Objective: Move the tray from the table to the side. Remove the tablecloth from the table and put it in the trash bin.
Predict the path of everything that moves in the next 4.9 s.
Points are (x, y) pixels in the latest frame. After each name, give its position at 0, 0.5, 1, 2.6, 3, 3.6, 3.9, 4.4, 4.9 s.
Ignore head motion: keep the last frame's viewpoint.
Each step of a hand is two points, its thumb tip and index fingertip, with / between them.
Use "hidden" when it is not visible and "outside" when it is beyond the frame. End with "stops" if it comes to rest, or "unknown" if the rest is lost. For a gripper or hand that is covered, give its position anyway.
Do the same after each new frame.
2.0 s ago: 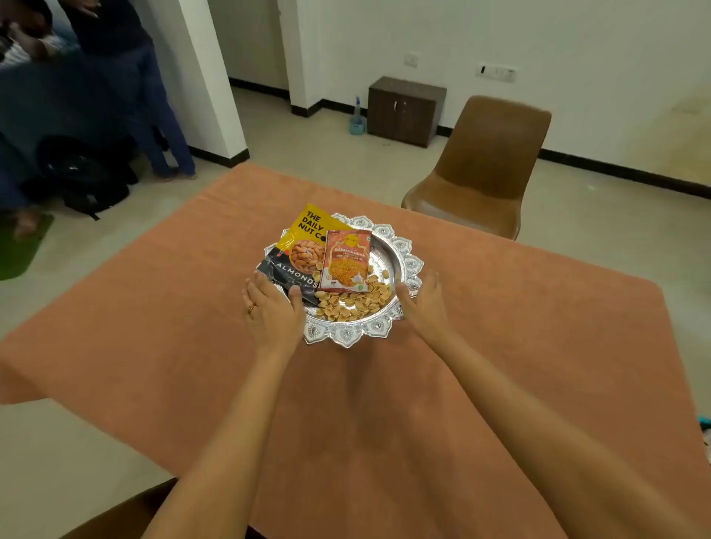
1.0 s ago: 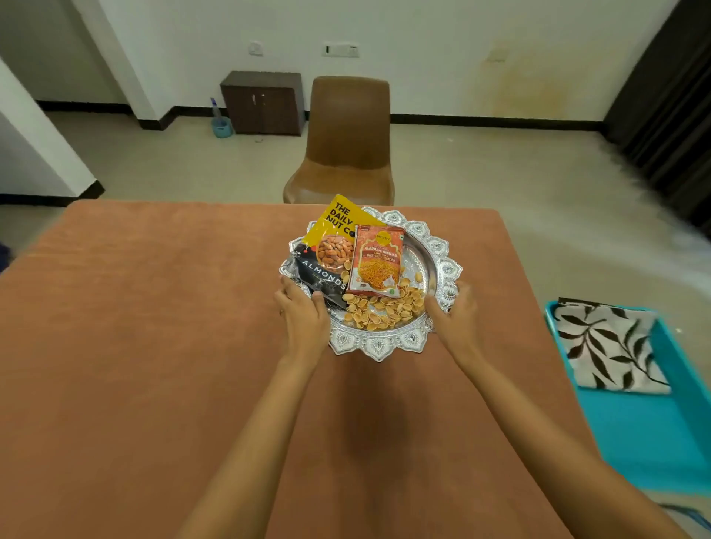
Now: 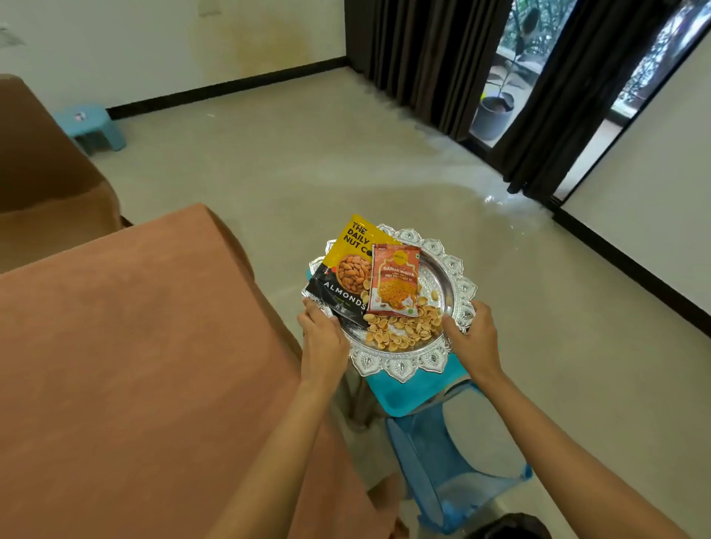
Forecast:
ornate silver tray with snacks: (393, 301) (425, 323) (419, 326) (232, 437) stops
plain rust-orange tablecloth: (144, 400) (144, 400) (144, 400) outside outside outside outside outside outside
left hand: (329, 321)/(302, 299) (369, 356)/(348, 333) (376, 363)/(353, 344) outside/(28, 504) outside/(61, 504) outside outside outside/(9, 506) outside
right hand: (444, 315)/(467, 301) (459, 334)/(468, 330) (455, 336)/(467, 332) (86, 478)/(165, 407) (20, 497)/(83, 424) (46, 487)/(80, 426) (27, 490)/(81, 425) (15, 491)/(82, 417) (1, 487)/(78, 417)

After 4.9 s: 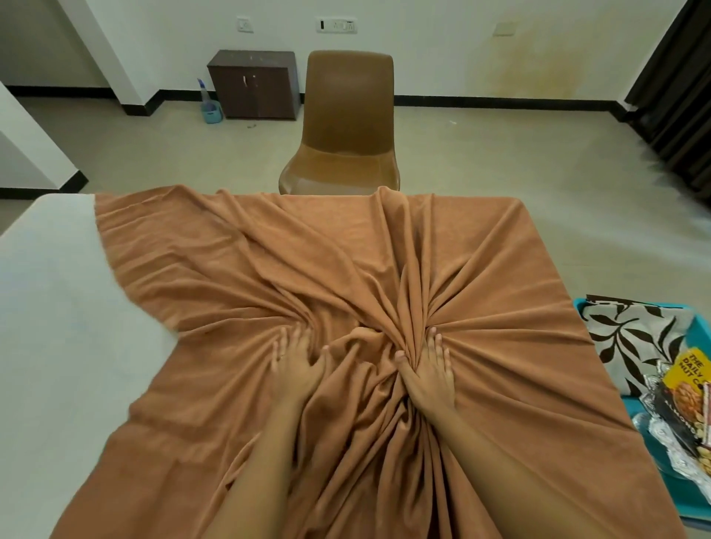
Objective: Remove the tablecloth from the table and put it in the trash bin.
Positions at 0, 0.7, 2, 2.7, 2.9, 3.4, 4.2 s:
plain rust-orange tablecloth: (361, 361) (387, 340) (395, 347) (394, 344) (395, 339) (400, 363) (362, 345)
left hand: (331, 348)/(313, 327) (371, 357)/(375, 351) (361, 328)/(372, 292) (352, 344)/(367, 314) (353, 357)/(372, 327) (362, 381)/(352, 332) (334, 427)/(311, 381)
right hand: (398, 349)/(432, 328) (371, 355)/(427, 322) (421, 448)/(415, 450) (458, 413)/(469, 384) (451, 342)/(449, 343) (506, 333)/(513, 358) (392, 341)/(396, 315)

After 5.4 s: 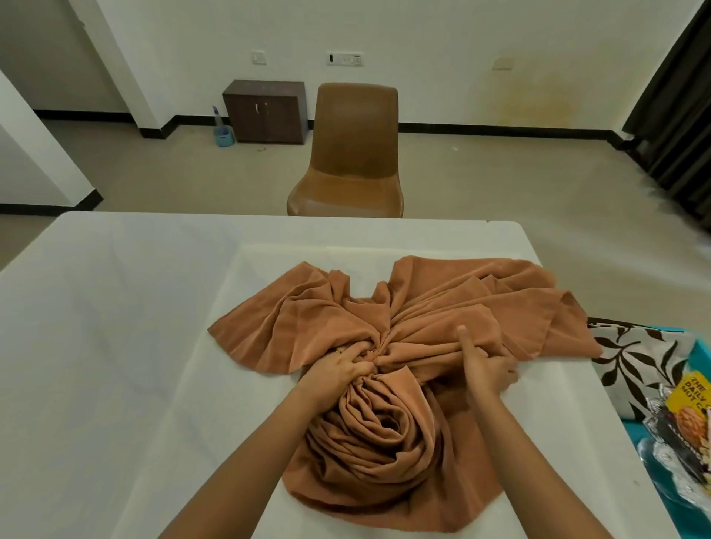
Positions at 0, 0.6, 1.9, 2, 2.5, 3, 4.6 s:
plain rust-orange tablecloth: (389, 378) (346, 407) (351, 383) (352, 385) (386, 382) (616, 394) outside
left hand: (368, 375)/(374, 372) (379, 396)/(395, 403) (339, 322)/(306, 320) (339, 320)/(306, 319) (398, 321)/(372, 299) (644, 383)/(594, 316) outside
right hand: (451, 324)/(496, 359) (329, 353)/(345, 316) (373, 341)/(371, 333) (371, 327)/(363, 332) (390, 343)/(400, 316) (634, 405)/(653, 353) outside

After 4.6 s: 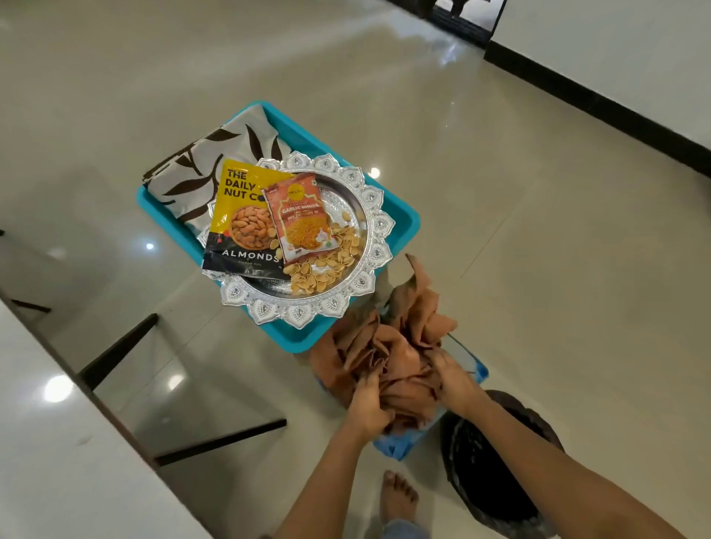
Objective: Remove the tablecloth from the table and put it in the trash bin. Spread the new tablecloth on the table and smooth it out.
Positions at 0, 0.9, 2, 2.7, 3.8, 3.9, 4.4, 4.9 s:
plain rust-orange tablecloth: (389, 353) (320, 451) hidden hidden hidden hidden hidden hidden
brown and white leaf-patterned tablecloth: (206, 167) (206, 167) (216, 182) (202, 164) outside outside outside outside
left hand: (395, 410)/(380, 360) (236, 380)/(228, 331) (169, 195)/(134, 167) (138, 138)/(145, 137) unknown
right hand: (426, 379)/(424, 351) (289, 373)/(287, 327) (212, 146)/(189, 122) (198, 105)/(184, 105) outside outside outside outside

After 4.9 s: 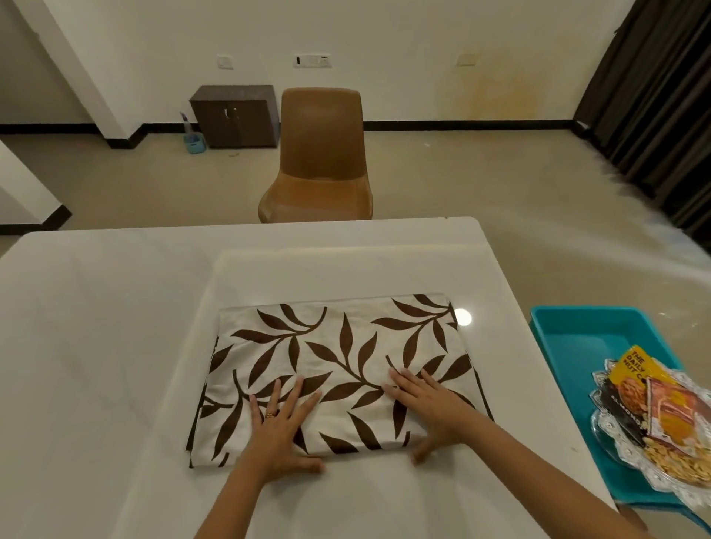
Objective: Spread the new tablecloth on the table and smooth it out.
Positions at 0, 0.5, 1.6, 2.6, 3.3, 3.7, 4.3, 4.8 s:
brown and white leaf-patterned tablecloth: (339, 376) (342, 391) (365, 379) (354, 352) (336, 383) (356, 387) (369, 390) (371, 392)
left hand: (330, 462)/(318, 389) (278, 508)/(304, 416) (338, 384)/(328, 353) (325, 330)/(310, 302) (307, 404)/(277, 386) (345, 419)/(306, 393) (462, 492)/(448, 441) (474, 467)/(476, 479)
right hand: (405, 450)/(385, 377) (416, 420)/(411, 428) (411, 371)/(425, 345) (342, 396)/(383, 368) (373, 388)/(391, 355) (408, 386)/(414, 350) (495, 418)/(530, 403) (511, 395)/(525, 393)

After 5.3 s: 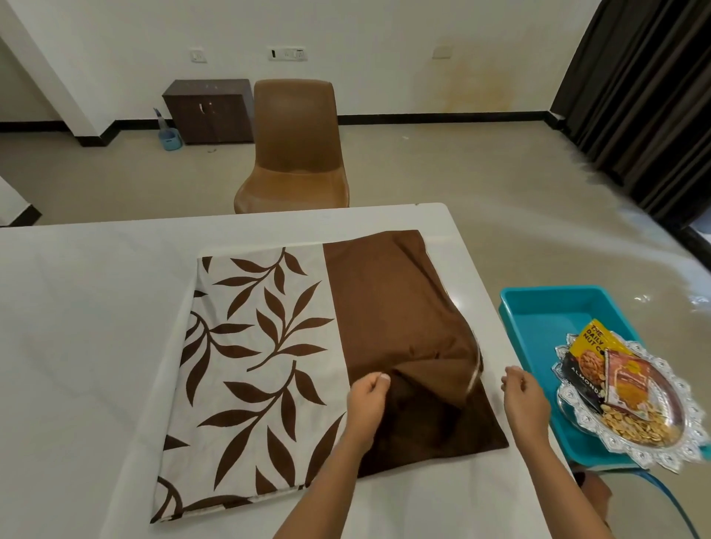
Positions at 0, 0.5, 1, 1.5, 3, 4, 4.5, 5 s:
brown and white leaf-patterned tablecloth: (333, 367) (313, 370) (274, 397) (260, 389) (211, 417) (239, 389) (292, 361) (305, 358)
left hand: (378, 369)/(388, 380) (135, 388)/(135, 392) (49, 451)/(55, 473) (32, 459)/(53, 474) (62, 449)/(37, 443) (167, 424)/(139, 416) (220, 454)/(158, 463) (243, 441)/(205, 422)
right hand: (504, 369)/(504, 368) (429, 396)/(447, 366) (390, 375)/(412, 350) (297, 321)/(290, 320) (397, 339)/(400, 320) (273, 385)/(318, 346) (323, 312)/(348, 283) (342, 360)/(378, 334)

